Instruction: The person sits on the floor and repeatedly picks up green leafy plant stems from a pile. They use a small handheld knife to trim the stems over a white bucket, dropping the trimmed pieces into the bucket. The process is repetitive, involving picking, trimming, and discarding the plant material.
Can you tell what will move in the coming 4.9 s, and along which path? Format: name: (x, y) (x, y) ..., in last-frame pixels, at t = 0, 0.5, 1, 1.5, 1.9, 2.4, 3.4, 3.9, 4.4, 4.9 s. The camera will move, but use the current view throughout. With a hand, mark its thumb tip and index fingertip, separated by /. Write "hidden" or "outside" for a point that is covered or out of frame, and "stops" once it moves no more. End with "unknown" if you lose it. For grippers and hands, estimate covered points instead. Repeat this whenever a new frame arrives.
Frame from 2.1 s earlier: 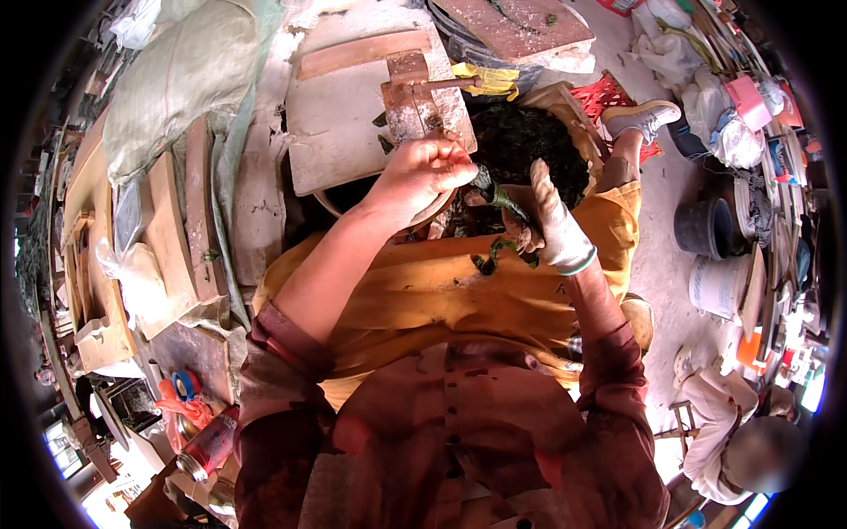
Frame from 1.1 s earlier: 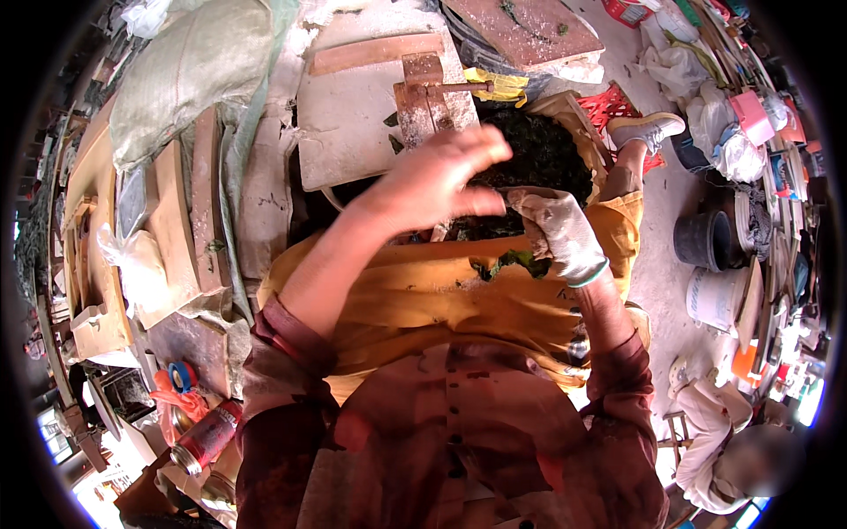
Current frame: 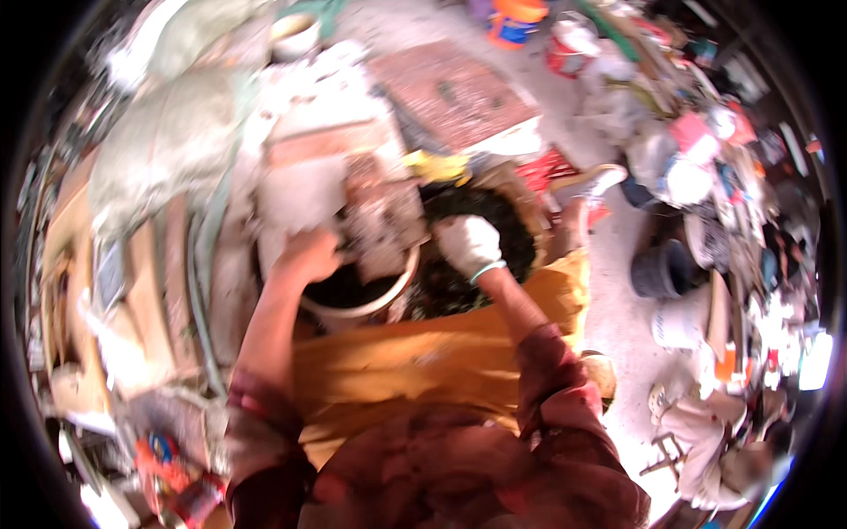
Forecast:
dark green seaweed strip: hidden (410, 263) (430, 249) (445, 268) (427, 262) (435, 281) (446, 322) (432, 304) (427, 286) (436, 282)
left hand: (341, 261)/(333, 247) (390, 238)/(388, 241) (372, 226)/(373, 223) (416, 241)/(423, 256) (408, 242)/(401, 254) (429, 241)/(421, 260) (435, 323)/(449, 335) (423, 303)/(421, 304) (414, 282)/(416, 275) (415, 271)/(413, 265)
right hand: (438, 224)/(445, 234) (424, 240)/(410, 244) (490, 230)/(452, 251) (469, 241)/(461, 275) (452, 281)/(442, 278) (480, 244)/(455, 228) (461, 295)/(458, 300) (445, 291)/(409, 314) (429, 271)/(409, 286) (445, 270)/(437, 265)

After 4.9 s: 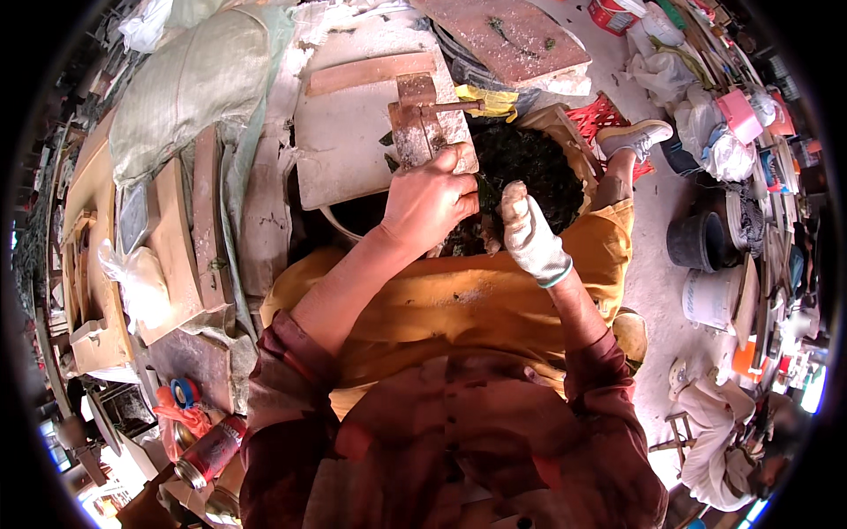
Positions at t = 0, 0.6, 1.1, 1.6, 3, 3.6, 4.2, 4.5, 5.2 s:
dark green seaweed strip: (488, 212) (485, 205) (474, 199) (529, 266) (473, 154) (463, 194) (489, 204) (490, 204) (501, 209)
left hand: (468, 198)/(466, 192) (468, 182)/(463, 168) (468, 172)/(435, 202) (487, 209)/(492, 172) (395, 186)/(379, 176) (441, 169)/(454, 171) (463, 202)/(459, 195) (471, 204)/(467, 199) (478, 194)/(487, 156)
right hand: (499, 199)/(489, 196) (503, 180)/(478, 204) (498, 215)/(484, 213) (504, 214)/(492, 211) (505, 146)/(491, 170) (511, 194)/(490, 190) (506, 187)/(473, 195) (508, 196)/(490, 202) (500, 194)/(487, 203)

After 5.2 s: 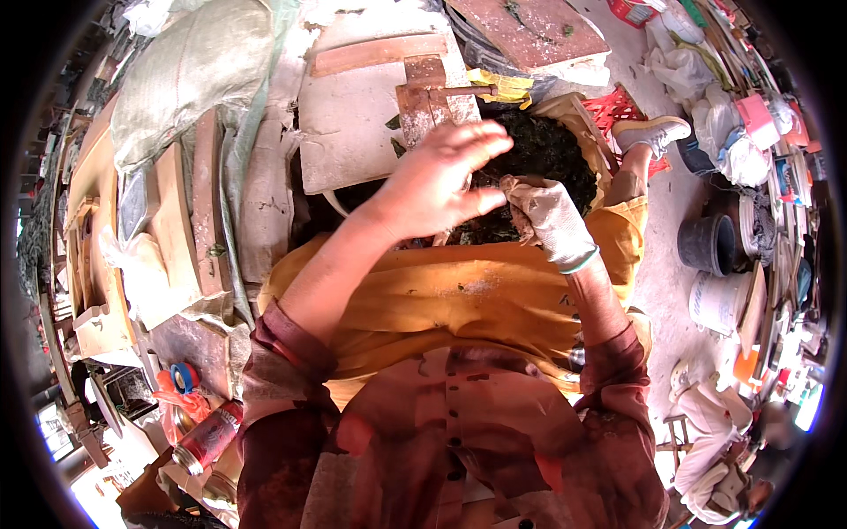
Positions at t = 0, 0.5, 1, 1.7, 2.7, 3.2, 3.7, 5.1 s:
dark green seaweed strip: (511, 201) (447, 132) (533, 144) hidden hidden hidden hidden hidden
broad green seaweed strip: hidden hidden hidden hidden (545, 153) (506, 169) (550, 168) (527, 176)
left hand: (488, 185)/(498, 145) (420, 129)/(415, 126) (393, 154)/(384, 158) (428, 143)/(423, 135) (455, 158)/(451, 153) (491, 135)/(495, 143) (517, 191)/(517, 178) (507, 148)/(494, 144)
right hand: (511, 186)/(497, 194) (475, 134)/(474, 132) (550, 153)/(547, 147) (597, 216)/(593, 220) (569, 149)/(535, 148) (532, 200)/(502, 199) (609, 142)/(586, 124) (543, 170)/(527, 167)

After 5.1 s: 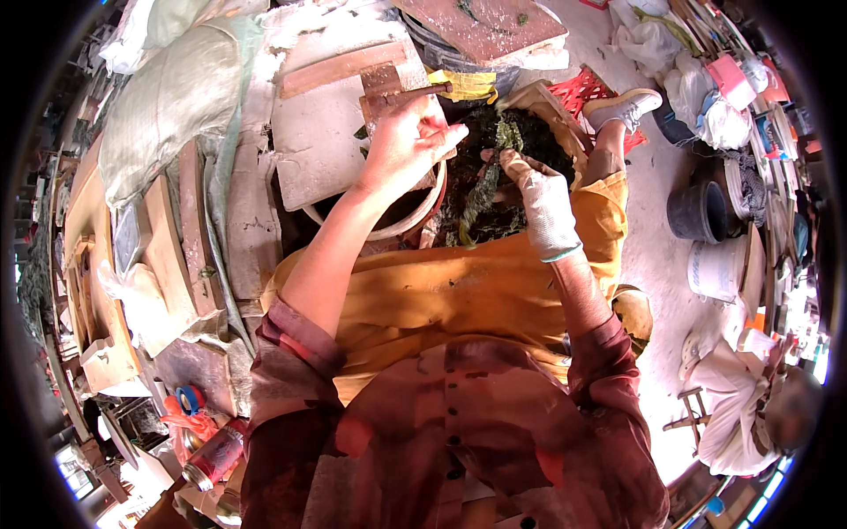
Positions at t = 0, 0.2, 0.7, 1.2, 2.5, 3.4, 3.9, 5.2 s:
broad green seaweed strip: (492, 165) (494, 149) (491, 173) (472, 170) (461, 175) (429, 158) (564, 81) (443, 175)
small green seaweed scrap: hidden hidden hidden hidden hidden hidden (392, 200) (315, 111)
left hand: (467, 141)/(455, 138) (489, 189)/(459, 174) (466, 154)/(457, 166) (444, 159)/(432, 168) (449, 148)/(447, 149) (379, 147)/(372, 144) (368, 194)/(369, 182) (421, 141)/(414, 148)
right hand: (507, 157)/(492, 157) (510, 152)/(500, 153) (521, 154)/(512, 148) (520, 159)/(508, 147) (491, 153)/(477, 144) (443, 127)/(446, 126) (623, 54)/(611, 48) (499, 146)/(461, 168)

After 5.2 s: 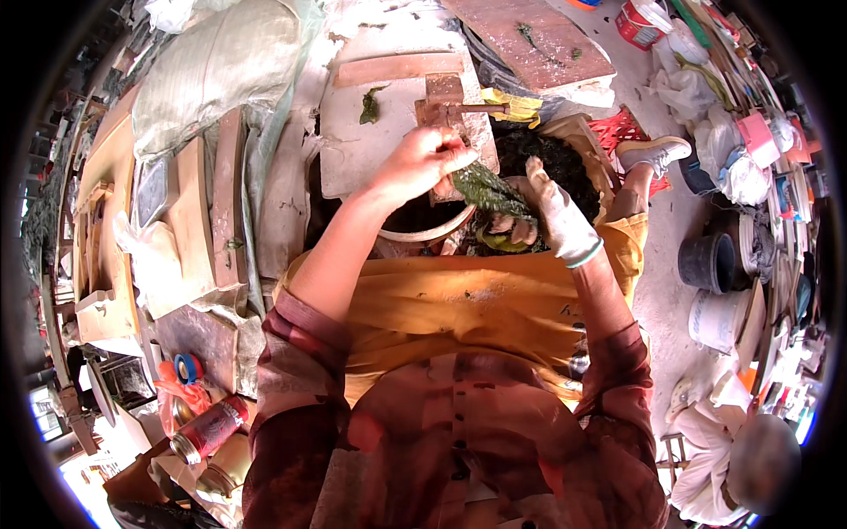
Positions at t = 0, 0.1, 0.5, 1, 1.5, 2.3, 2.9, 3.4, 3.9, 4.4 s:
broad green seaweed strip: (490, 190) (489, 184) (502, 201) (477, 194) (486, 211) (496, 205) (515, 228) (511, 198) (510, 203) (500, 191)
left hand: (476, 155)/(467, 161) (463, 144)/(457, 147) (496, 161)/(496, 175) (447, 145)/(450, 146) (485, 182)/(480, 180) (490, 187)/(498, 194) (497, 229)/(496, 226) (492, 198)/(487, 193) (493, 204)/(489, 199) (490, 176)/(486, 168)
right hand: (549, 174)/(505, 187) (543, 184)/(512, 198) (515, 201)/(501, 210) (510, 216)/(496, 220) (503, 223)/(488, 220) (527, 217)/(522, 205) (505, 219)/(476, 237) (506, 205)/(490, 203) (530, 194)/(521, 173) (528, 193)/(522, 219)

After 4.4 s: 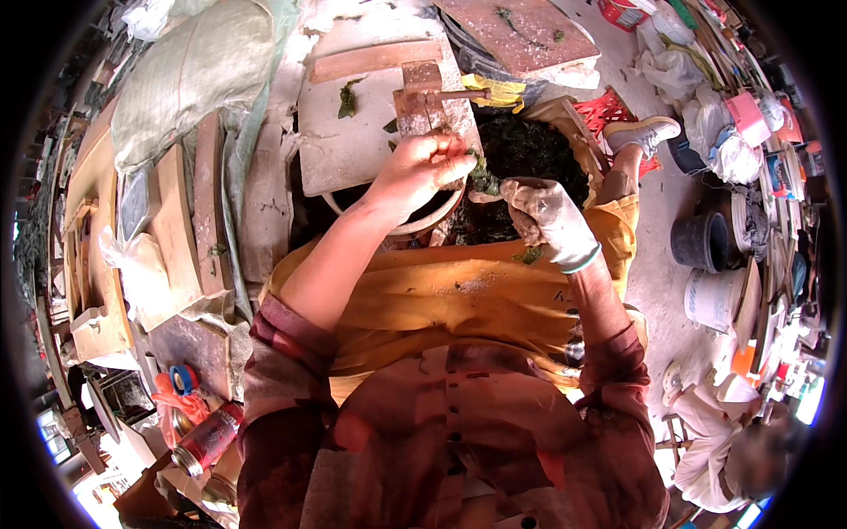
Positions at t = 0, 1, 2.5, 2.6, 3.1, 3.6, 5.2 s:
broad green seaweed strip: (484, 179) (458, 162) (484, 204) (484, 196) (489, 178) (488, 177) (469, 133)
left hand: (472, 163)/(468, 155) (429, 163)/(420, 156) (472, 211)/(497, 216) (473, 195)/(494, 192) (470, 184)/(461, 176) (482, 185)/(475, 178) (385, 158)/(374, 160)
right hand: (513, 179)/(508, 206) (491, 172)/(480, 171) (516, 165)/(495, 168) (496, 191)/(475, 212) (507, 165)/(475, 177) (486, 205)/(489, 217) (481, 133)/(482, 141)

